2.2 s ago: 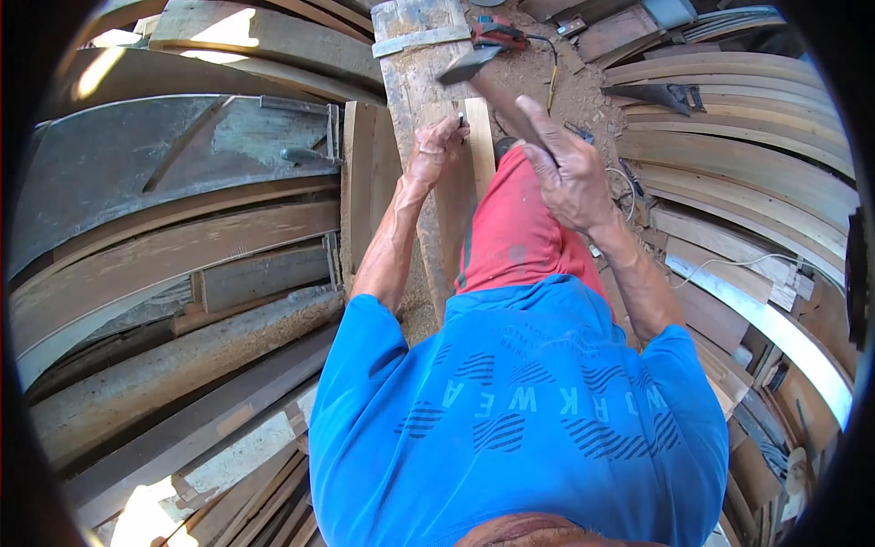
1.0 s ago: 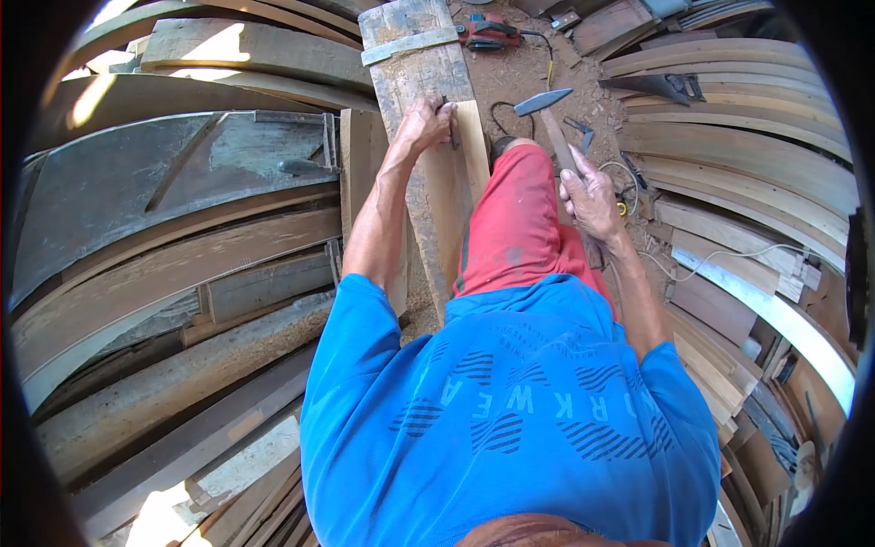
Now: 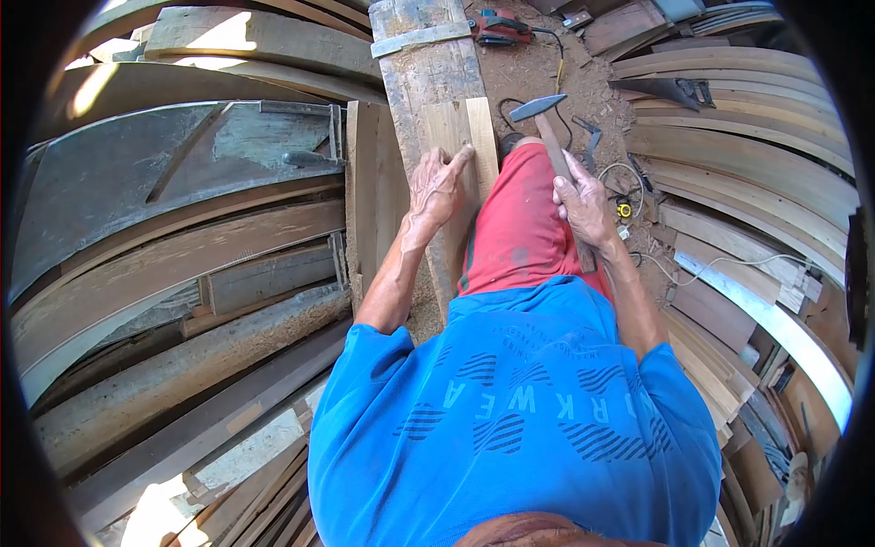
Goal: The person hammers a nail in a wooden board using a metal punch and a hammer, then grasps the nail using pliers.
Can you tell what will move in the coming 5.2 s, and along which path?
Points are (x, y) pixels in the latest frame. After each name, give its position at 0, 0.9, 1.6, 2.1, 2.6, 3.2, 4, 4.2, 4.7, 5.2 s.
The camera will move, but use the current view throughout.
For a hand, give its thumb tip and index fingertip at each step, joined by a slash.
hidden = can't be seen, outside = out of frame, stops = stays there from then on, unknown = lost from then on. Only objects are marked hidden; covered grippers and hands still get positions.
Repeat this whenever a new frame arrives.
wooden-handled hammer: (551, 142) (557, 111) (571, 108) (539, 132) (559, 127) (587, 157) (530, 104) (509, 112) (478, 123) (474, 127)
thin metal punch: hidden (473, 115) (483, 122) (486, 119) (494, 116) (473, 120) (446, 127) (447, 129) stops
left hand: (457, 176)/(471, 157) (476, 119)/(473, 122) (488, 128)/(480, 128) (488, 128)/(478, 128) (491, 124)/(488, 120) (453, 137)/(452, 132) (449, 129)/(449, 127) (455, 133)/(455, 132) stops
right hand: (555, 177)/(555, 151) (567, 162)/(573, 112) (570, 152)/(577, 110) (554, 165)/(557, 126) (558, 159)/(561, 133) (583, 185)/(587, 161) (542, 165)/(545, 112) (530, 167)/(530, 108) (511, 172)/(501, 116) (516, 164)/(496, 121)

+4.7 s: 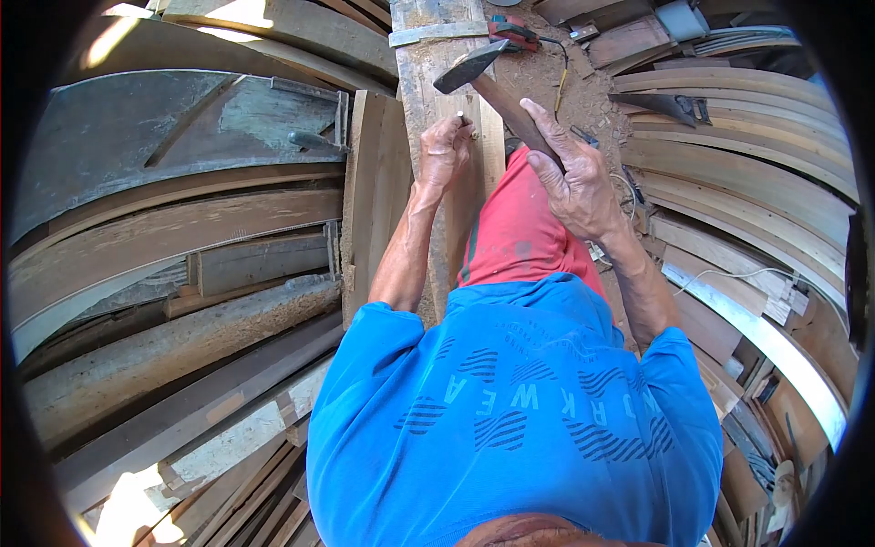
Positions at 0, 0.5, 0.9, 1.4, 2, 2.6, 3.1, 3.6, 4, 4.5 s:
wooden-handled hammer: (505, 107) (494, 115) (495, 119) (528, 96) (507, 92) (511, 122) (546, 117) (546, 109) (535, 111) (565, 85)
thin metal punch: (465, 123) (465, 122) (464, 124) (462, 122) (450, 124) (450, 126) (453, 120) (485, 113) (486, 111) (490, 103)
left hand: (468, 127)/(468, 128) (471, 128)/(469, 129) (469, 131)/(467, 130) (474, 119)/(467, 120) (459, 122)/(459, 127) (443, 113)/(449, 122) (456, 115)/(456, 113) (482, 123)/(480, 120) (486, 118)/(481, 118) (494, 111)/(487, 107)
right hand: (532, 156)/(527, 103) (531, 154)/(515, 111) (536, 153)/(518, 113) (542, 140)/(542, 99) (538, 133)/(531, 89) (527, 163)/(529, 133) (552, 157)/(557, 129) (556, 151)/(558, 113) (558, 122)/(561, 87) (570, 120)/(569, 95)

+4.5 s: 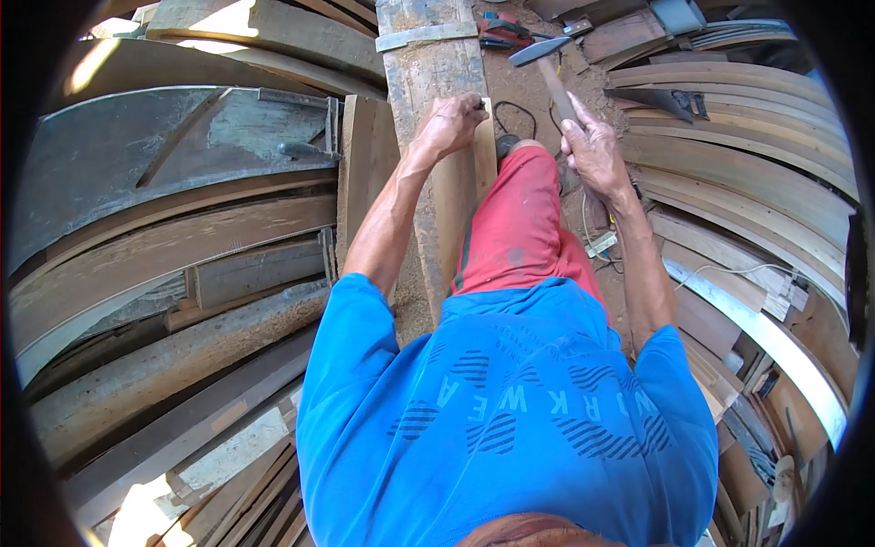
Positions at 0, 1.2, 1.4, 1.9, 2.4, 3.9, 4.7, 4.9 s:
wooden-handled hammer: (556, 89) (489, 72) (470, 74) (475, 73) (476, 69) (551, 109) (545, 125) (561, 114)
thin metal punch: (480, 108) hidden hidden hidden hidden (443, 124) (489, 123) (492, 123)
left hand: (484, 116)/(477, 112) (490, 120)/(475, 85) (488, 119)/(475, 94) (480, 110)/(455, 86) (490, 112)/(462, 89) (452, 122)/(453, 116) (490, 133)/(478, 130) (495, 134)/(481, 132)
right hand: (562, 126)/(561, 99) (475, 100)/(492, 101) (469, 100)/(480, 101) (468, 95)/(485, 96) (476, 95)/(486, 97) (560, 152)/(556, 125) (565, 155)/(560, 119) (564, 155)/(564, 117)

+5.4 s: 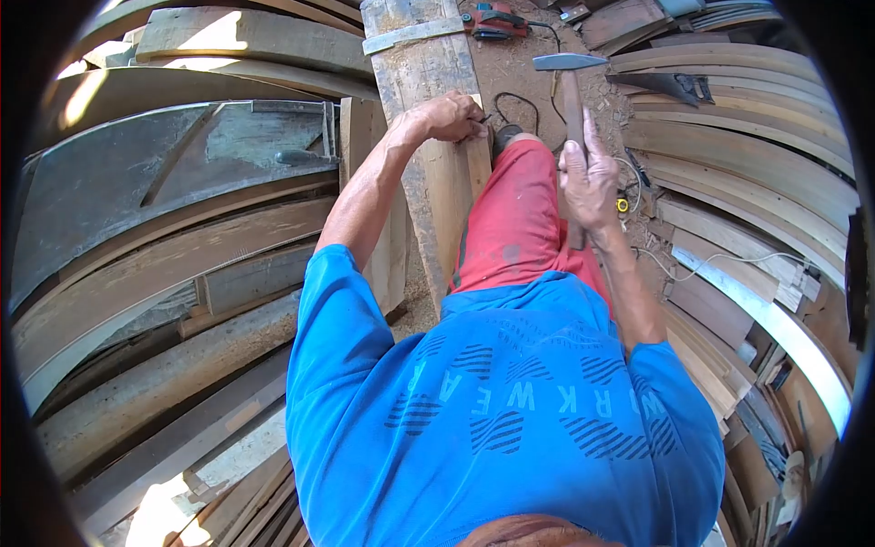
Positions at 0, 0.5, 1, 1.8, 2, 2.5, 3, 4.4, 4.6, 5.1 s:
wooden-handled hammer: (573, 107) (554, 131) (522, 116) (447, 142) (434, 140) (485, 98) (526, 121) (573, 83) (544, 106) (580, 118)
thin metal punch: (484, 119) (433, 148) (436, 142) (440, 148) (438, 148) (430, 138) (440, 133) (473, 116) (475, 114) (415, 152)
left hand: (483, 132)/(473, 130) (433, 151)/(435, 145) (439, 136)/(438, 136) (446, 139)/(447, 143) (449, 140)/(447, 142) (437, 131)/(441, 135) (439, 124)/(444, 129) (471, 125)/(467, 127) (475, 123)/(466, 127) (410, 141)/(414, 143)
right hand: (558, 155)/(563, 118) (558, 163)/(561, 135) (541, 155)/(538, 114) (494, 156)/(459, 126) (476, 170)/(444, 132) (509, 137)/(505, 94) (541, 157)/(538, 122) (558, 133)/(561, 96) (560, 140)/(563, 102) (577, 146)/(580, 120)

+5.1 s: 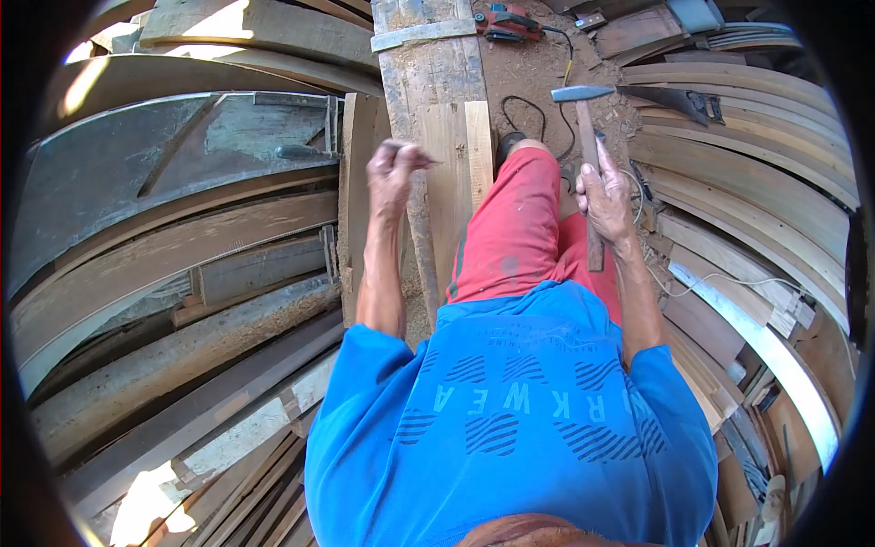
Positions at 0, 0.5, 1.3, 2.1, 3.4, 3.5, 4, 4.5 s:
wooden-handled hammer: (588, 135) (544, 79) (524, 101) (453, 84) (511, 84) (523, 89) (505, 92) (522, 63)
long pale wooden board: (451, 204) (467, 211) (472, 239) (451, 234) (468, 220) (468, 227) (454, 233) (458, 228)
left hand: (413, 146)/(417, 148) (468, 154)/(417, 143) (501, 188)/(444, 173) (457, 203)/(432, 176) (486, 213)/(462, 187) (492, 212)/(467, 186) (498, 202)/(439, 171) (459, 150)/(415, 154)
right hand: (583, 164)/(588, 136) (553, 107)/(553, 112) (501, 121)/(503, 123) (453, 119)/(460, 114) (494, 100)/(489, 114) (500, 103)/(500, 116) (486, 109)/(491, 115) (528, 107)/(525, 100)

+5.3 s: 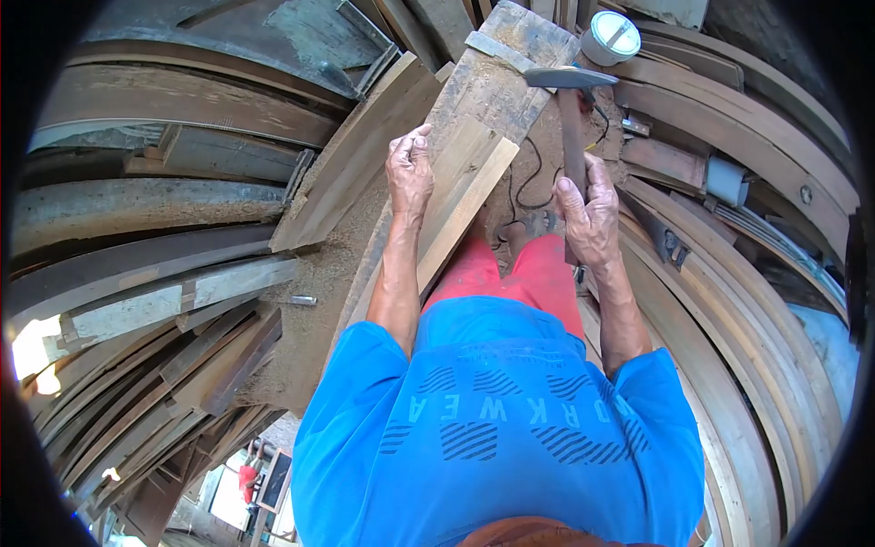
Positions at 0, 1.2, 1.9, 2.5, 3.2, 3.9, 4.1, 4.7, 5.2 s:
wooden-handled hammer: (571, 131) (486, 137) (490, 137) (527, 124) (491, 138) (462, 158) (467, 166) (442, 145) (488, 124)
thin metal punch: (410, 148) (463, 154) (462, 161) (456, 162) (446, 182) (452, 176) (451, 178) (453, 168) (449, 159)
left hand: (421, 137)/(426, 130) (468, 157)/(464, 156) (467, 158)/(463, 157) (464, 155)/(462, 155) (456, 169)/(454, 168) (462, 167)/(457, 167) (460, 167)/(457, 168) (463, 169)/(461, 167) (449, 152)/(449, 154)
right hand: (559, 180)/(562, 160) (531, 161)/(499, 126) (533, 151)/(503, 123) (547, 153)/(534, 124) (528, 166)/(503, 126) (516, 167)/(476, 138) (517, 169)/(481, 147) (483, 167)/(443, 129) (507, 145)/(501, 118)

